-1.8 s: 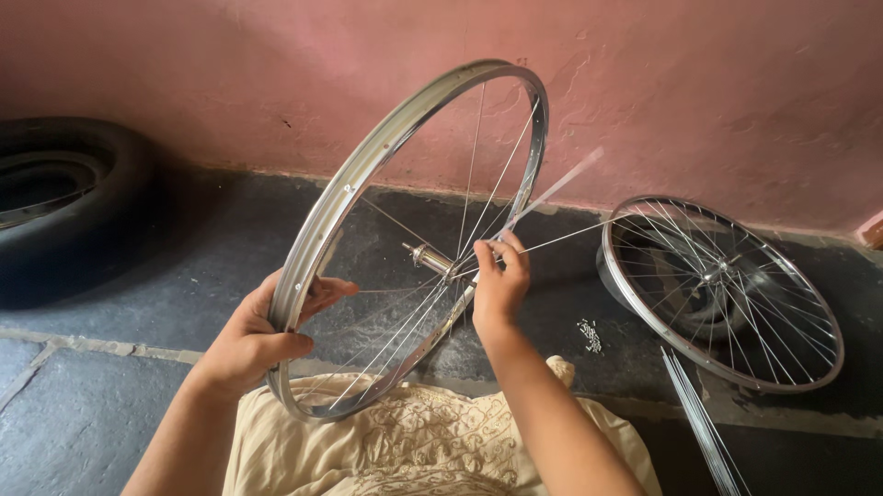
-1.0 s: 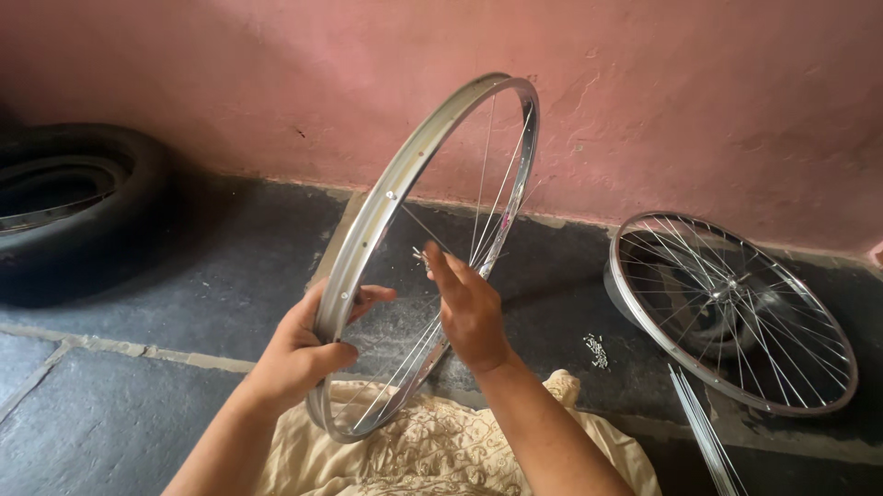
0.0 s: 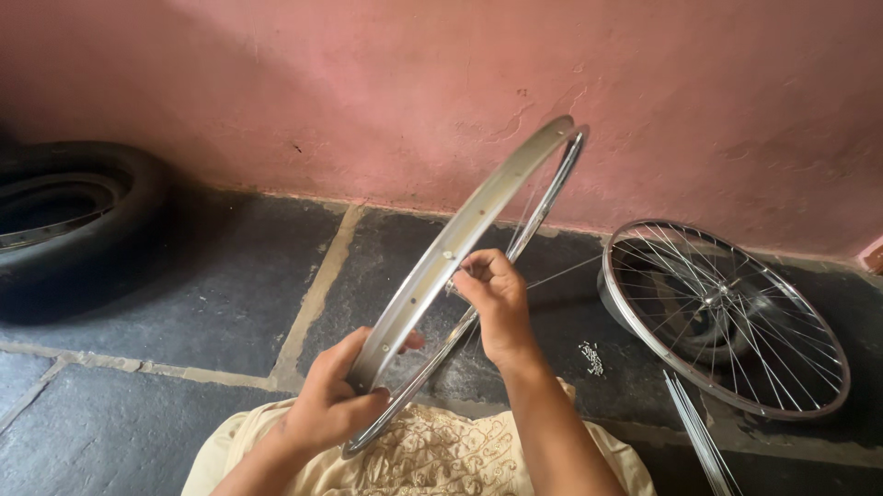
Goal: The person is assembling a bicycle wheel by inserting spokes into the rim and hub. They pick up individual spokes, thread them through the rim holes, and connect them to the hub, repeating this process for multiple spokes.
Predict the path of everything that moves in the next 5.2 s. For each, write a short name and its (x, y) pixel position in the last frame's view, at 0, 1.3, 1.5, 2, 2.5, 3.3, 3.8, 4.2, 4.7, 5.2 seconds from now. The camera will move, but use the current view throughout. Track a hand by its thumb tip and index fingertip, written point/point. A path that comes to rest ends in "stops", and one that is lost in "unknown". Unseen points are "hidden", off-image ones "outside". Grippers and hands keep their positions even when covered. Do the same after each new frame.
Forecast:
partly laced silver bicycle wheel: (466, 276) (438, 291) (439, 282) (448, 262) (471, 263) (505, 277) (507, 271) (491, 270) (477, 279) (482, 278)
small silver spoke nipple: hidden hidden hidden hidden (588, 345) (509, 465) (506, 456) (528, 421) (562, 367) hidden
left hand: (382, 396)/(408, 340) (398, 403)/(415, 344) (394, 393)/(414, 329) (390, 356)/(412, 306) (435, 355)/(451, 323) (528, 360)/(542, 358) (538, 338)/(545, 341) (525, 328)/(528, 335) (512, 338)/(518, 339) (515, 338)/(520, 339)
right hand: (460, 273)/(462, 262) (563, 351)/(563, 342) (597, 380)/(599, 372) (591, 365)/(598, 363) (583, 345)/(584, 340) (515, 468)/(516, 458) (512, 459)/(510, 450) (548, 453)/(547, 448) (565, 373)/(568, 358) (535, 347)/(534, 330)

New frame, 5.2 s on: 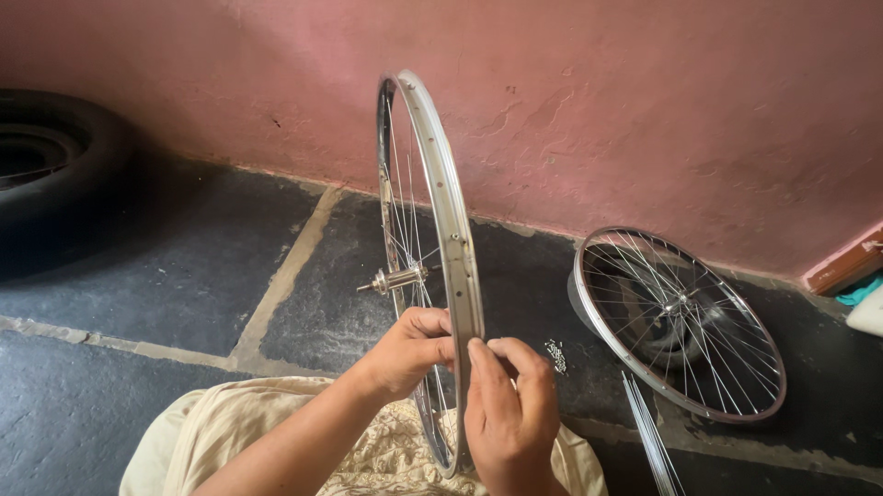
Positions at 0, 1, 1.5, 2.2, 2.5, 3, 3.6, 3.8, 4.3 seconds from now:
left hand: (460, 343)/(466, 345) (476, 335)/(484, 333) (477, 334)/(485, 333) (470, 343)/(485, 333) (480, 340)/(494, 341) (472, 345)/(486, 343) (471, 346)/(481, 349) (478, 355)/(484, 349) (474, 338)/(485, 340)
right hand: (478, 358)/(478, 340) (488, 343)/(491, 326) (486, 351)/(485, 332) (500, 377)/(488, 342) (474, 397)/(511, 349) (452, 422)/(515, 368) (452, 423)/(514, 371) (457, 421)/(514, 370) (451, 410)/(500, 358)

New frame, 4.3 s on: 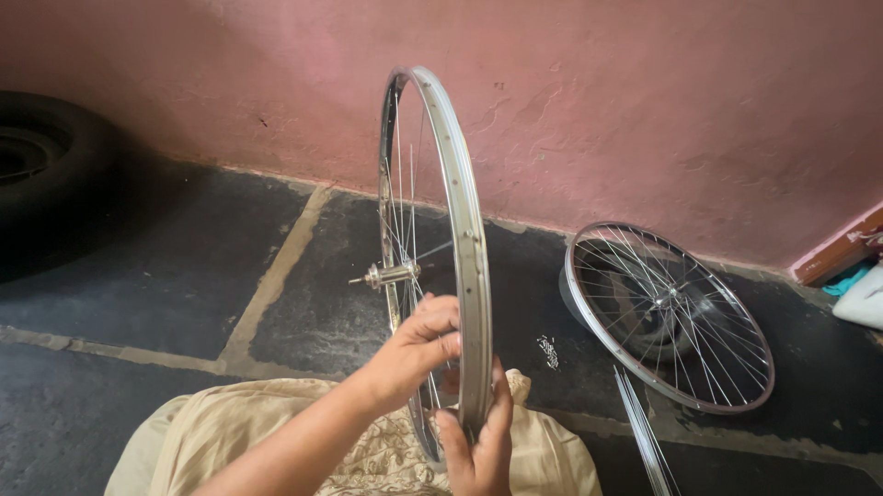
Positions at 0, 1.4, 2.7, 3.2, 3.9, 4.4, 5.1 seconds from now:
partly laced silver bicycle wheel: (435, 267) (430, 263) (423, 262) (425, 258) (360, 216) (344, 215) (387, 217)
small silver spoke nipple: hidden (455, 333) (447, 328) (398, 281) (323, 210) (223, 216) (308, 204)
left hand: (467, 339)/(478, 341) (447, 329)/(453, 329) (463, 389)/(435, 299) (475, 398)/(441, 316) (333, 289)/(333, 192) (229, 301)/(256, 199) (294, 274)/(329, 200)
right hand: (445, 413)/(494, 359) (440, 403)/(498, 343) (492, 380)/(476, 341) (444, 352)/(448, 335) (455, 396)/(455, 385) (399, 366)/(392, 348) (368, 324)/(359, 311)

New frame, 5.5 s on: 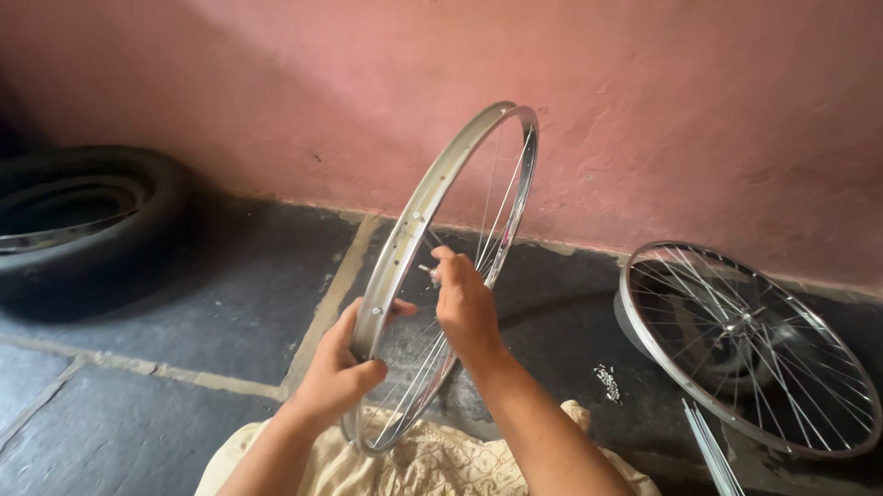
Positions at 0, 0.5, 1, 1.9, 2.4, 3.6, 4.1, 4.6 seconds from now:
partly laced silver bicycle wheel: (441, 273) (453, 280) (461, 276) (442, 289) (442, 291) (413, 246) (416, 251) (454, 265)
small silver spoke nipple: (377, 311) (393, 330) hidden hidden hidden hidden hidden hidden
left hand: (374, 370)/(396, 302) (389, 385)/(412, 324) (402, 406)/(420, 347) (423, 328)/(411, 274) (428, 348)/(426, 283) (341, 323)/(367, 253) (344, 345)/(374, 278) (462, 340)/(471, 275)
right hand: (449, 275)/(439, 250) (444, 274)/(446, 264) (452, 273)/(449, 272) (398, 340)/(397, 323) (412, 313)/(425, 297) (592, 387)/(604, 379) (610, 378)/(617, 380) (551, 414)/(546, 405)

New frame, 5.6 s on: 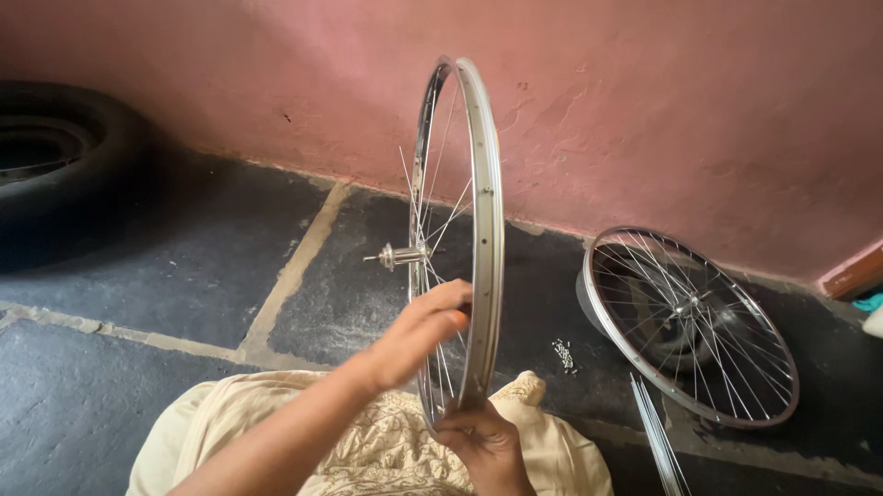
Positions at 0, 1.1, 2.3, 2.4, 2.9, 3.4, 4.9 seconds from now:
partly laced silver bicycle wheel: (455, 251) (454, 270) (444, 269) (445, 268) (444, 267) (441, 267) (448, 265)
small silver spoke nipple: hidden hidden (513, 400) (492, 386) hidden hidden hidden
left hand: (459, 324)/(486, 307) (479, 361)/(482, 360) (466, 357)/(476, 357) (466, 355)/(480, 355) (467, 342)/(476, 341) (464, 342)/(473, 342) (473, 345)/(486, 345)
right hand: (437, 441)/(440, 428) outside/(484, 484) (519, 414)/(523, 396) (498, 400)/(501, 380) (475, 359)/(477, 338) (474, 361)/(478, 343) (446, 442)/(501, 393)

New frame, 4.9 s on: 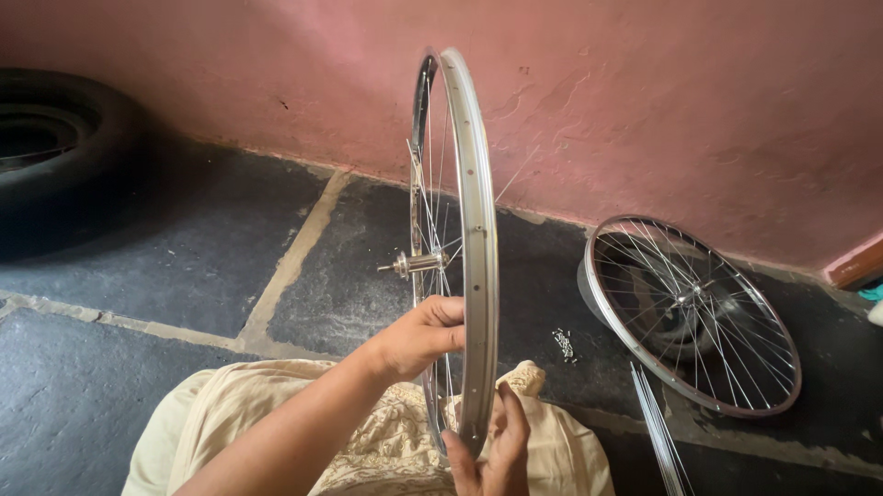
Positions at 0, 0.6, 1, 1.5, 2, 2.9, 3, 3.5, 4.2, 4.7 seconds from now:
partly laced silver bicycle wheel: (453, 256) (458, 256) (458, 255) (464, 251) (394, 224) (405, 225) (407, 222) (423, 215) (439, 230) (496, 247)
left hand: (478, 337)/(491, 336) (483, 331)/(493, 342) (482, 341)/(493, 340) (482, 320)/(503, 321) (328, 314)/(358, 252) (301, 319)/(332, 268) (302, 319)/(335, 269) (330, 273)/(365, 224) (339, 336)/(376, 286) (374, 362)/(418, 330)
right hand: (450, 434)/(506, 385) (455, 429)/(488, 385) (455, 430)/(488, 387) (455, 419)/(493, 376) (405, 371)/(427, 317) (468, 255)/(482, 234) (473, 272)/(480, 258) (402, 348)/(390, 317) (420, 253)/(408, 231) (460, 278)/(466, 284)

